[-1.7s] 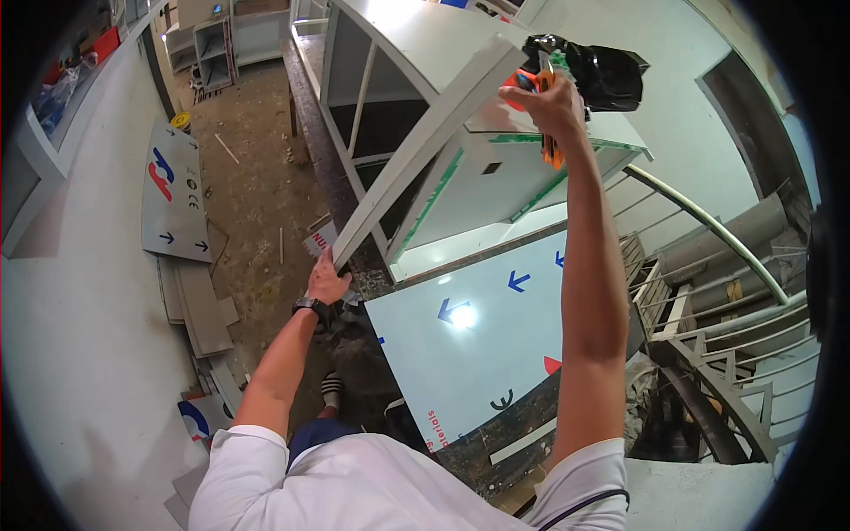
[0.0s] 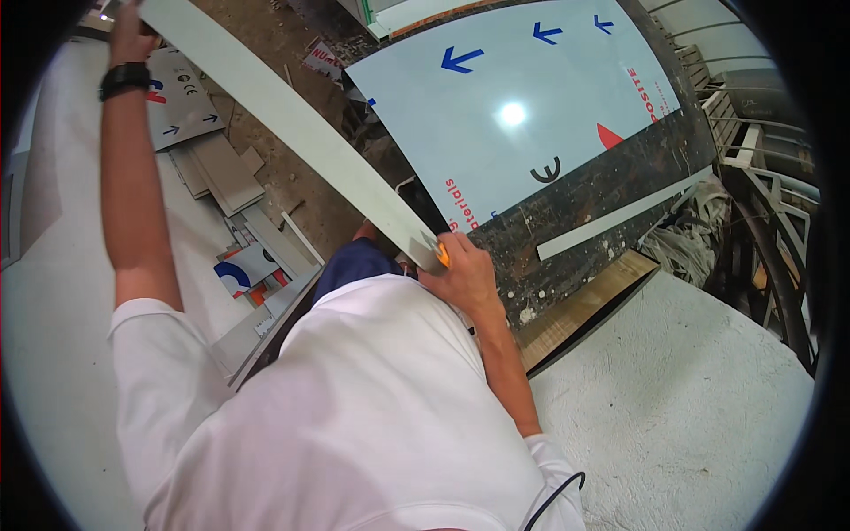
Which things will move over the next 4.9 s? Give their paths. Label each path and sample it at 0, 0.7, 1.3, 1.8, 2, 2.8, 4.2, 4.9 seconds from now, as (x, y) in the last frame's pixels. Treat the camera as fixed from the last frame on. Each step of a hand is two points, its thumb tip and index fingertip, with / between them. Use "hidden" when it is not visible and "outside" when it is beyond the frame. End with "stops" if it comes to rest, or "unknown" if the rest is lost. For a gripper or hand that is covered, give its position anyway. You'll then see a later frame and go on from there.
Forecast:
long white aluminium bar: (272, 104) (335, 94) (371, 121) (375, 127) (378, 129) (374, 134) (382, 137) (383, 139)
orange utility knife: (444, 256) (470, 255) (468, 258) (478, 265) (477, 267) hidden (475, 273) (475, 272)
left hand: outside (277, 37)/(284, 30) (357, 91)/(338, 93) (357, 87)/(341, 90) (354, 85)/(341, 88) (344, 88)/(340, 91) stops
right hand: (428, 271)/(439, 247) (453, 264)/(466, 241) (456, 264)/(469, 241) (468, 272)/(479, 248) (471, 277)/(481, 253) unknown

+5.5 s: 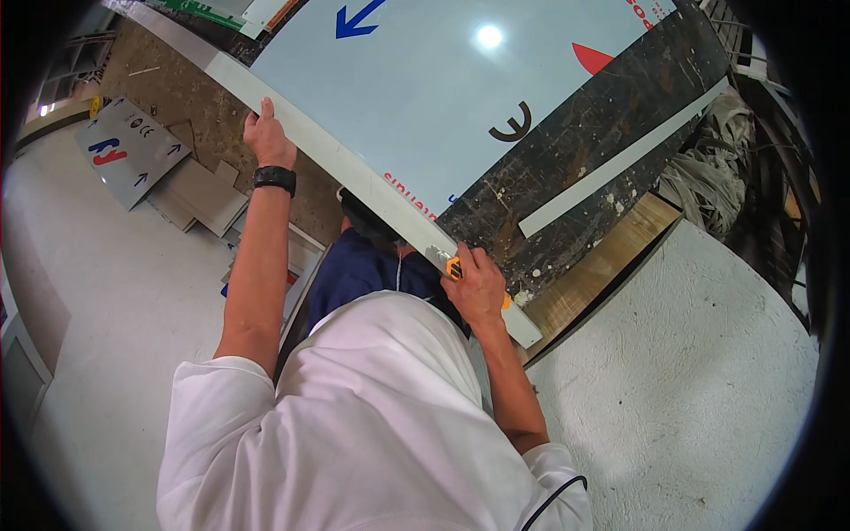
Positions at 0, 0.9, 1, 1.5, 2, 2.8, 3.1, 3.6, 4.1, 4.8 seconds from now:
orange utility knife: (456, 269) (458, 271) (458, 269) (461, 271) (461, 270) (460, 271) (458, 271) (506, 251) (530, 251) (533, 262)
right hand: (453, 277)/(461, 246) (455, 277)/(461, 247) (455, 276)/(461, 247) (453, 276)/(461, 245) (454, 277)/(461, 241) (453, 276)/(461, 242) (453, 274)/(461, 241) (487, 265)/(509, 230) (527, 244)/(530, 230) (532, 251)/(542, 238)

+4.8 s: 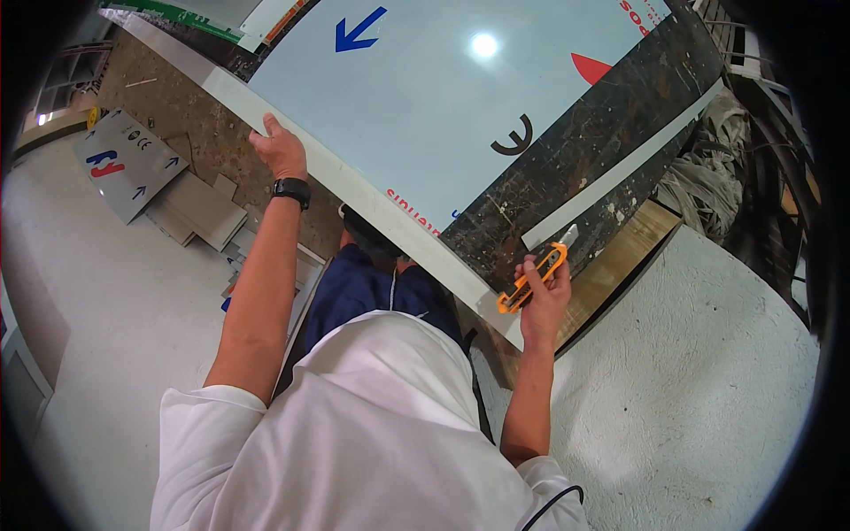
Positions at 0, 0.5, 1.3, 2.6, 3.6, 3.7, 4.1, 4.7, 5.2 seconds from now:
long white aluminium bar: (323, 162) (324, 161) (325, 160) (254, 107) (272, 117) (274, 115) (319, 151) (323, 159) (322, 157)
orange utility knife: (535, 275) (526, 260) (534, 270) (261, 93) (289, 114) (309, 126) (375, 178) (455, 247) (480, 270)
right hand: (535, 264)/(544, 251) (522, 250)/(539, 243) (533, 257)/(538, 244) (277, 116)/(265, 87) (321, 141)/(298, 113) (339, 153)/(313, 123) (413, 216)/(381, 175) (473, 271)/(443, 233) (504, 296)/(478, 258)

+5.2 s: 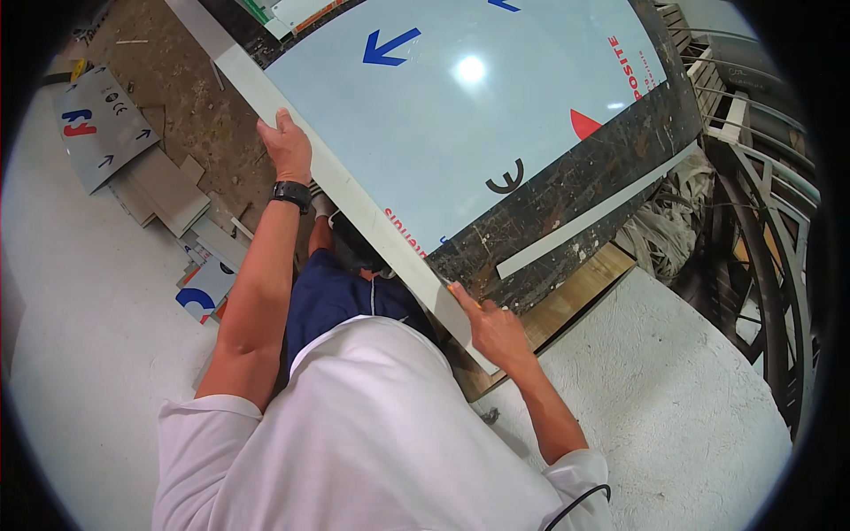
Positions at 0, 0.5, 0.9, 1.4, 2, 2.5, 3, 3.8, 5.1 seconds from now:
long white aluminium bar: (323, 163) (276, 103) (260, 91) (265, 98) (321, 161) (326, 164) (325, 176) (261, 107) (141, 3)
orange utility knife: (462, 295) (309, 95) (281, 84) (286, 88) (357, 170) (442, 272) (473, 281) (461, 249) (448, 277)
left hand: (284, 112)/(272, 118) (290, 113)/(276, 114) (268, 119)/(280, 111) (288, 114)/(280, 110) (288, 112)/(271, 116) (286, 113)/(272, 116) (290, 106)/(282, 108) (390, 235)/(393, 230) outside/(184, 7)
right hand: (480, 320)/(462, 284) (330, 128)/(320, 92) (295, 112)/(290, 83) (304, 119)/(296, 89) (389, 208)/(364, 170) (457, 301)/(435, 264) (456, 318)/(473, 277) (430, 288)/(467, 254) (419, 291)/(444, 288)

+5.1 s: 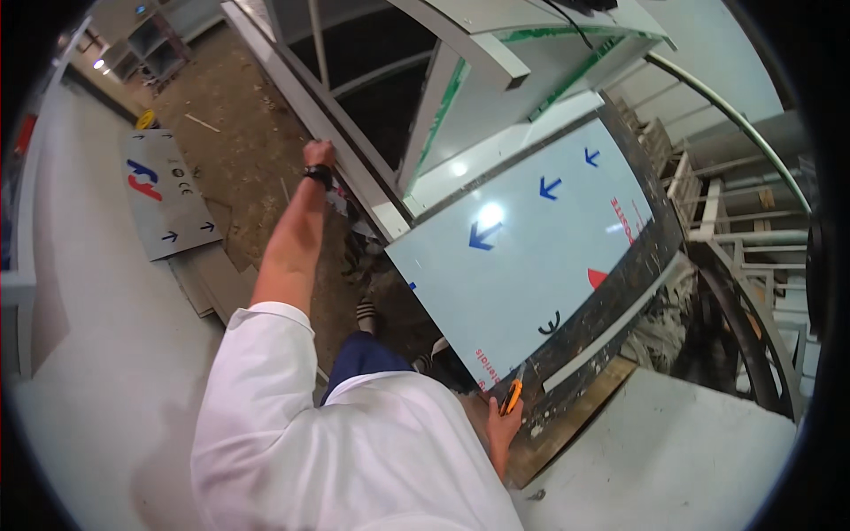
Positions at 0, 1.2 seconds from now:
long white aluminium bar: (332, 143) (366, 180)
orange utility knife: (514, 393) (516, 335)
left hand: (329, 136)/(317, 143) (334, 366)/(328, 364)
right hand: (495, 404)/(510, 401) (517, 345)/(514, 342)

